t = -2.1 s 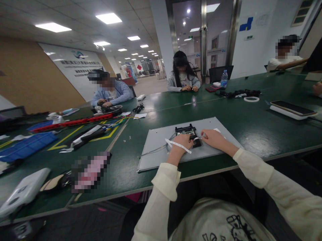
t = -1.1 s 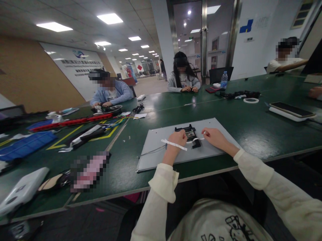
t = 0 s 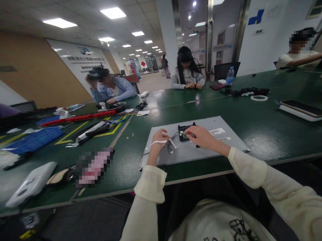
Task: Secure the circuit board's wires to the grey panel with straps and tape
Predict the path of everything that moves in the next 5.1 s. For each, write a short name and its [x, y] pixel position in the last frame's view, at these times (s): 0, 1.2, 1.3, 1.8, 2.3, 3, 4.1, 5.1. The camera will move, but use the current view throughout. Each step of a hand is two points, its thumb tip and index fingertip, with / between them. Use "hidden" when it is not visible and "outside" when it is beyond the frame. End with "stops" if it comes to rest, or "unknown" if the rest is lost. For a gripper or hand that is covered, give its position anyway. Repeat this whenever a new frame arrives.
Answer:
white tape strip: [157, 143] [156, 143] [156, 143] [155, 146] [159, 146] [179, 120] [196, 127] [195, 127]
left hand: [168, 138]/[167, 134] [166, 138]/[167, 134] [167, 138]/[167, 134] [167, 137]/[167, 131] [170, 136]/[170, 137] [175, 122]/[176, 122] [189, 126]/[192, 125] [188, 126]/[189, 122]
right hand: [189, 136]/[185, 135] [173, 153]/[170, 146] [173, 156]/[170, 147] [174, 161]/[171, 150] [175, 151]/[172, 147] [187, 125]/[188, 129] [200, 129]/[202, 133] [203, 129]/[199, 127]

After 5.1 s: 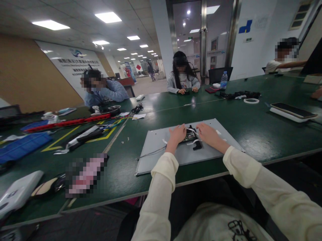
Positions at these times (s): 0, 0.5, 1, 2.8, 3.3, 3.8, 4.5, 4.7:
grey metal panel: [189, 146] [189, 147] [195, 136] [245, 124] stops
circuit board in black bracket with wires: [190, 136] [185, 135] [192, 128] [235, 116] [235, 116] [234, 115] [237, 110] [242, 105]
white tape strip: [192, 131] [189, 129] [197, 124] [241, 112] hidden hidden hidden hidden
white tape strip: [165, 142] [170, 137] [175, 132] [222, 111] [222, 111] [222, 111] [225, 103] [228, 98]
left hand: [185, 129]/[186, 126] [170, 122]/[169, 115] [167, 126]/[168, 125] [173, 130]/[174, 133] stops
right hand: [200, 132]/[196, 130] [190, 167]/[180, 154] [188, 150]/[187, 138] unknown

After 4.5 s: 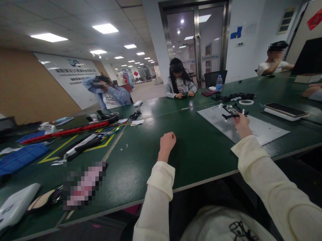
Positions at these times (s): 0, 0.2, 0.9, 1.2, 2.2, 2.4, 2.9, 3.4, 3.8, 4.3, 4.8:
circuit board in black bracket with wires: [233, 112] [237, 107] [212, 115] [197, 126] [195, 134] stops
white tape strip: hidden hidden [217, 109] [201, 120] [198, 126] [197, 128] [198, 131] stops
white tape strip: [231, 124] [231, 124] [231, 124] [231, 124] [231, 124] [231, 124] [229, 122] [219, 115] [168, 136] [175, 144] [178, 145]
white tape strip: [220, 106] [223, 101] [196, 114] [181, 135] [180, 143] stops
left hand: [174, 136]/[175, 138] [173, 136]/[175, 138] [171, 133]/[173, 134] [171, 129]/[171, 128] [176, 138]/[176, 137] [175, 138]/[175, 136] [176, 135]/[172, 132] [178, 134]/[176, 130] [180, 137]/[182, 133] [185, 140]/[188, 136] [192, 142]/[190, 135]
right hand: [238, 114]/[241, 114] [241, 112]/[243, 112] [219, 115]/[221, 114] [204, 125]/[204, 123] [201, 132]/[200, 128] [201, 131]/[201, 127] [230, 120]/[234, 120] [224, 115]/[221, 114] [176, 137]/[173, 137] [178, 142]/[173, 138] [216, 123]/[220, 120]

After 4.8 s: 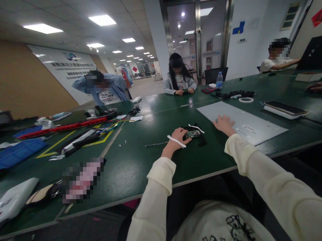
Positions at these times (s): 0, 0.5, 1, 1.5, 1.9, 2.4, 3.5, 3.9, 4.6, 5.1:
grey metal panel: [240, 123] [239, 122] [239, 122] [223, 125] [202, 129] [191, 141] [190, 139] [187, 143] stops
circuit board in black bracket with wires: [192, 133] [192, 133] [190, 132] [185, 122] [188, 119] [188, 125] [184, 132] stops
white tape strip: [196, 127] [196, 127] [194, 126] [190, 115] [193, 111] [193, 117] [189, 125] stops
white tape strip: [177, 141] [178, 139] [176, 139] [169, 133] [170, 129] [172, 133] [156, 141] [159, 157] [158, 155] [183, 138]
white tape strip: [175, 140] [175, 140] [175, 140] [175, 140] [175, 140] [175, 140] [175, 140] [175, 140] [169, 141] [166, 143]
left hand: [191, 139]/[189, 132] [192, 139]/[187, 132] [191, 138]/[184, 132] [186, 131]/[179, 124] [186, 128]/[180, 120] [187, 131]/[181, 124] [170, 137]/[165, 130] [169, 148]/[164, 142] [160, 149]/[163, 147] [193, 138]/[189, 130]
right hand: [214, 121]/[219, 117] [211, 123]/[210, 119] [210, 123]/[208, 120] [200, 134]/[196, 131] [193, 154]/[185, 148] [194, 165]/[183, 163] [209, 138]/[206, 130] stops

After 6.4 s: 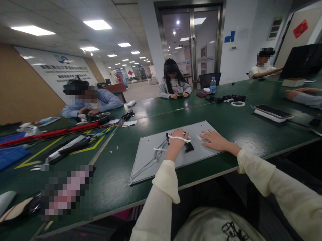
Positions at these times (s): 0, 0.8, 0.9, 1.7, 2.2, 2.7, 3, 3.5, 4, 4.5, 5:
white tape strip: hidden [183, 133] [183, 133] [183, 133] [182, 129] [181, 130] [182, 131] [179, 127] [183, 132] stops
left hand: [188, 133]/[183, 133] [183, 135]/[178, 134] [183, 135]/[179, 134] [181, 136]/[178, 134] [181, 135]/[177, 134] [181, 136]/[178, 134] [181, 135]/[178, 134] [181, 135]/[177, 133] [181, 136]/[178, 130] [184, 135]/[180, 135] [182, 135]/[180, 135]
right hand: [203, 143]/[199, 135] [185, 133]/[185, 134] [185, 134]/[185, 135] [184, 133]/[185, 134] [185, 130]/[185, 131] [184, 131]/[183, 130] [187, 132]/[184, 131] [184, 129]/[181, 127] [186, 132]/[184, 131] [186, 133]/[185, 132] [188, 134]/[187, 134]

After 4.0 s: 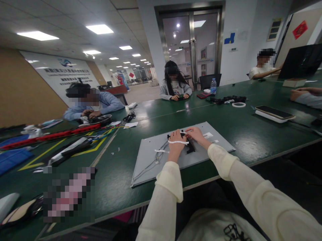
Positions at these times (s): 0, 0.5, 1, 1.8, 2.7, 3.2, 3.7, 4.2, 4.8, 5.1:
white tape strip: [178, 142] [177, 139] [176, 139] [176, 139] [146, 146] [146, 147] [143, 147] [141, 147] stops
white tape strip: [162, 151] [162, 151] [162, 151] [162, 151] [163, 151] [164, 152] [164, 152] [164, 152] [163, 144] [163, 143]
left hand: [183, 137]/[179, 131] [185, 136]/[181, 136] [183, 136]/[181, 136] [182, 136]/[181, 136] [157, 143]/[155, 146] [159, 147]/[155, 153] unknown
right hand: [187, 133]/[185, 132] [188, 134]/[186, 133] [189, 135]/[188, 135] [192, 138]/[191, 135] [187, 136]/[184, 136] [186, 136]/[184, 137] [186, 136]/[183, 136] [184, 138]/[181, 138] [168, 148]/[167, 148] [168, 147]/[168, 148]

